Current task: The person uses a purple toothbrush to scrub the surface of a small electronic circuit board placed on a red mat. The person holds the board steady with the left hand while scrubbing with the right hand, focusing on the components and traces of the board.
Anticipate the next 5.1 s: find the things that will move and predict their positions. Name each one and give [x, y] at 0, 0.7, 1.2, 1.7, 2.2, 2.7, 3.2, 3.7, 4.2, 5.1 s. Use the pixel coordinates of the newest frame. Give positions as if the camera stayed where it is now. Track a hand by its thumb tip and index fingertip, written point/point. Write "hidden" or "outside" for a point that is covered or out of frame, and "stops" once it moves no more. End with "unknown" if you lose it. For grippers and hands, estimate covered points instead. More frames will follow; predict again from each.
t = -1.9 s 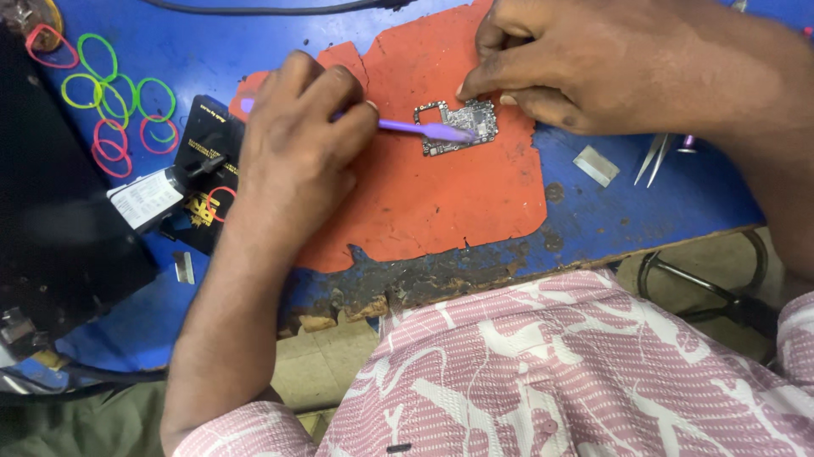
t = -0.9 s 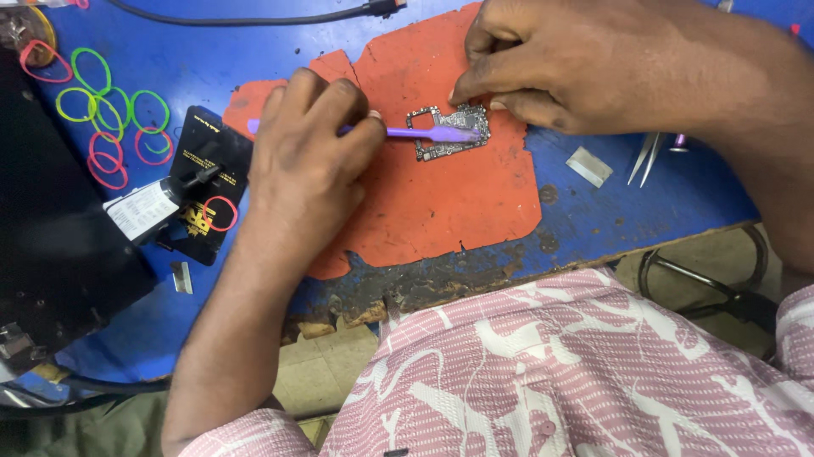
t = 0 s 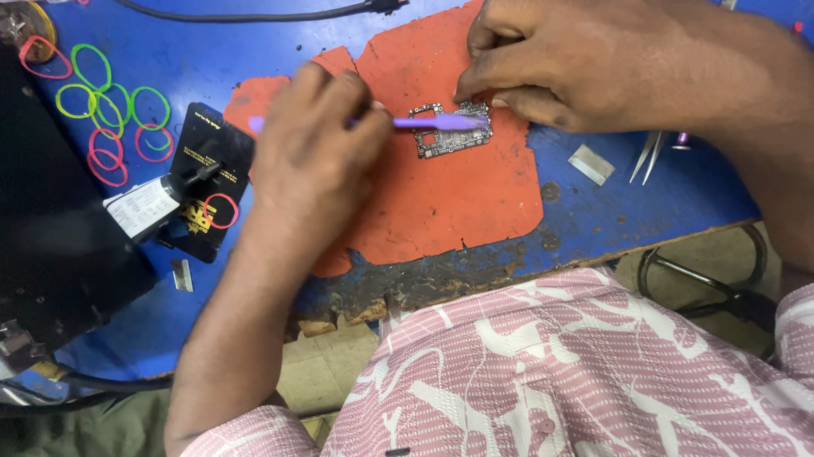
purple toothbrush: [369, 123] [371, 123] [362, 127] [372, 130] [366, 134] [370, 139] [328, 114] [360, 135] [366, 125] [397, 122]
small circuit board: [452, 128] [451, 129] [450, 128] [449, 127] [435, 120] [420, 111] [440, 126] [466, 123] stops
left hand: [357, 148]/[370, 127] [365, 148]/[376, 127] [363, 143]/[367, 129] [356, 159]/[376, 129] [354, 177]/[372, 144] [355, 164]/[375, 144] [298, 120]/[311, 117] [340, 160]/[373, 131] [354, 154]/[389, 116] [399, 137]/[406, 127]
right hand: [503, 118]/[468, 92] [505, 111]/[467, 92] [511, 99]/[467, 88] [518, 105]/[473, 96] [513, 102]/[464, 91] [488, 123]/[449, 85] [466, 153]/[434, 95] [504, 153]/[479, 96] [509, 158]/[474, 101] [511, 165]/[472, 99]

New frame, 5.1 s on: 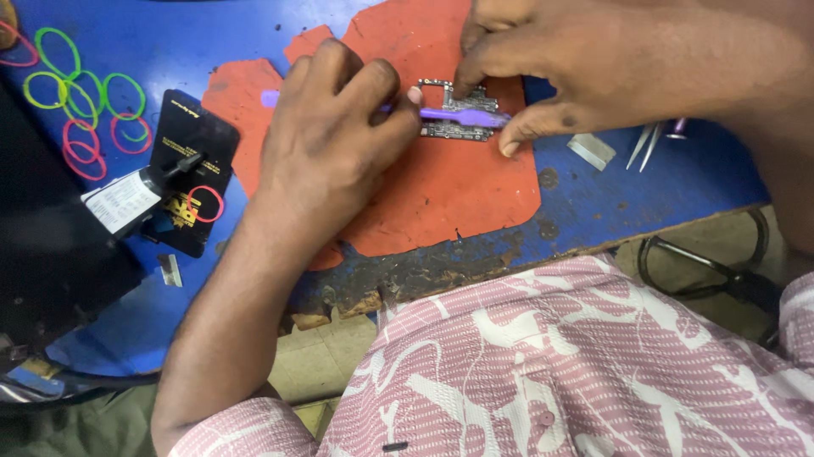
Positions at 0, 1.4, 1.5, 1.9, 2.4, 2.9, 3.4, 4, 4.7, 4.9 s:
purple toothbrush: [385, 109] [383, 101] [344, 98] [343, 101] [382, 111] [340, 110] [368, 115] [363, 113] [384, 111] [359, 98]
left hand: [388, 125]/[395, 114] [389, 124]/[396, 105] [370, 110]/[368, 107] [368, 111]/[367, 106] [394, 136]/[395, 122] [369, 130]/[368, 117] [371, 127]/[374, 116] [381, 124]/[377, 117] [387, 125]/[393, 113] [385, 114]/[384, 101]

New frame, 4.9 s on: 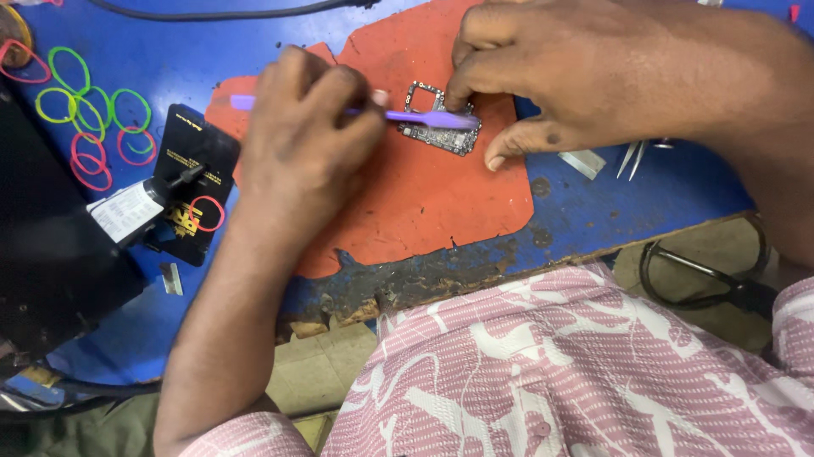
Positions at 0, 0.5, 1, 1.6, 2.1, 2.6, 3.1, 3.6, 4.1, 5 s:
purple toothbrush: [356, 112] [356, 104] [357, 107] [343, 102] [372, 111] [421, 131] [493, 90] [505, 69] [484, 88] [525, 159]
small circuit board: [441, 122] [443, 125] [443, 118] [444, 121] [445, 123] [453, 131] [444, 131] [428, 140] [429, 140] [421, 143]
left hand: [381, 127]/[380, 114] [369, 111]/[366, 109] [375, 123]/[375, 112] [368, 118]/[368, 104] [384, 137]/[385, 119] [418, 168]/[359, 61] [441, 167]/[432, 96] [423, 183]/[402, 124] [420, 183]/[403, 130] [417, 184]/[397, 131]
right hand: [501, 168]/[463, 97] [500, 173]/[463, 98] [502, 165]/[464, 95] [499, 169]/[465, 96] [504, 171]/[466, 97] [455, 178]/[443, 136] [507, 123]/[507, 88] [516, 81]/[495, 65] [514, 101]/[494, 88] [544, 175]/[516, 160]

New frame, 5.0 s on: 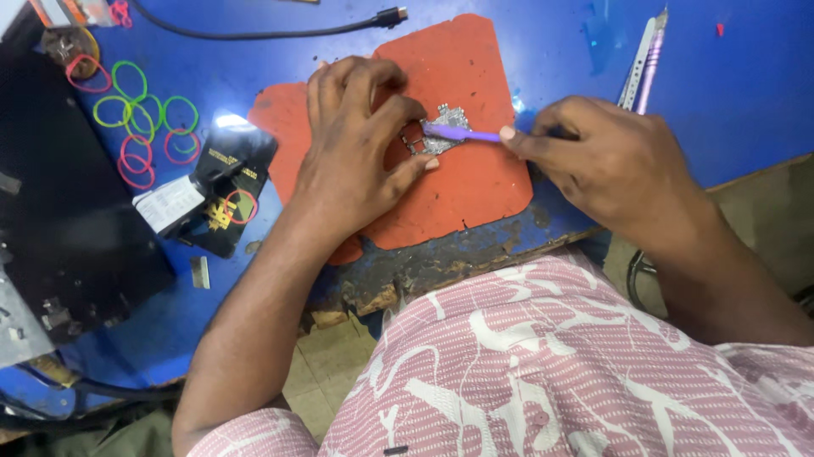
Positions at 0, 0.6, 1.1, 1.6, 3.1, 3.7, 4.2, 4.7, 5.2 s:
purple toothbrush: [524, 141] [501, 136] [527, 147] [523, 155] [522, 159] [519, 158] [499, 146] [511, 131] [539, 138]
left hand: [432, 170]/[417, 121] [430, 166]/[408, 111] [434, 167]/[396, 126] stops
right hand: [541, 153]/[517, 142] [519, 173]/[496, 142] [529, 175]/[506, 143] [539, 185]/[516, 147] [528, 188]/[505, 148] [528, 188]/[505, 153] [521, 181]/[499, 147] [525, 168]/[506, 132] [545, 173]/[528, 139]

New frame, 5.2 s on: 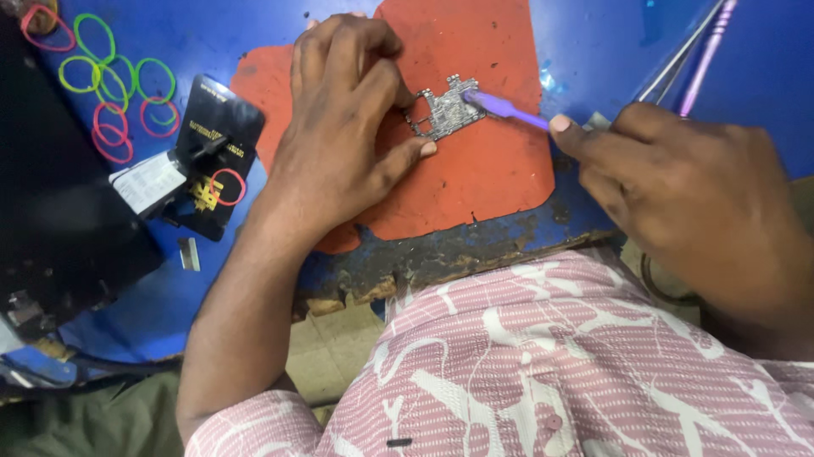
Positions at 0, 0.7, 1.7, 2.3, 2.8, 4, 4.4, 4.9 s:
purple toothbrush: [563, 129] [561, 136] [542, 88] [536, 73] [541, 75] [545, 91] [513, 111] [544, 103]
left hand: [424, 153]/[395, 110] [424, 152]/[398, 109] [416, 151]/[398, 105] [418, 153]/[400, 106] [420, 153]/[404, 104] [416, 151]/[400, 104] [400, 148]/[398, 102] [396, 144]/[400, 102]
right hand: [567, 172]/[550, 129] [582, 163]/[560, 134] [567, 93]/[531, 94] [559, 85]/[533, 86] [557, 90]/[534, 90] [568, 109]/[533, 102] [557, 119]/[515, 111] [572, 117]/[529, 109]

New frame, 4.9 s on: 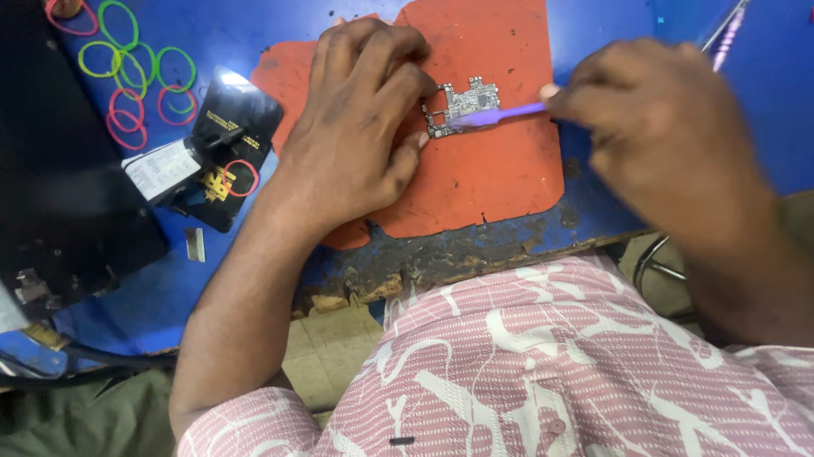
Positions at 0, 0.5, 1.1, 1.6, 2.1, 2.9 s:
purple toothbrush: [557, 105] [547, 117] [427, 113] [360, 69] [362, 97] [366, 89]
left hand: [410, 141]/[418, 100] [409, 137]/[415, 100] [453, 141]/[469, 80] [361, 72]/[359, 67] [351, 120]/[364, 111] [352, 121]/[370, 104]
right hand: [583, 119]/[542, 110] [586, 138]/[548, 123] [490, 153]/[498, 94] unknown

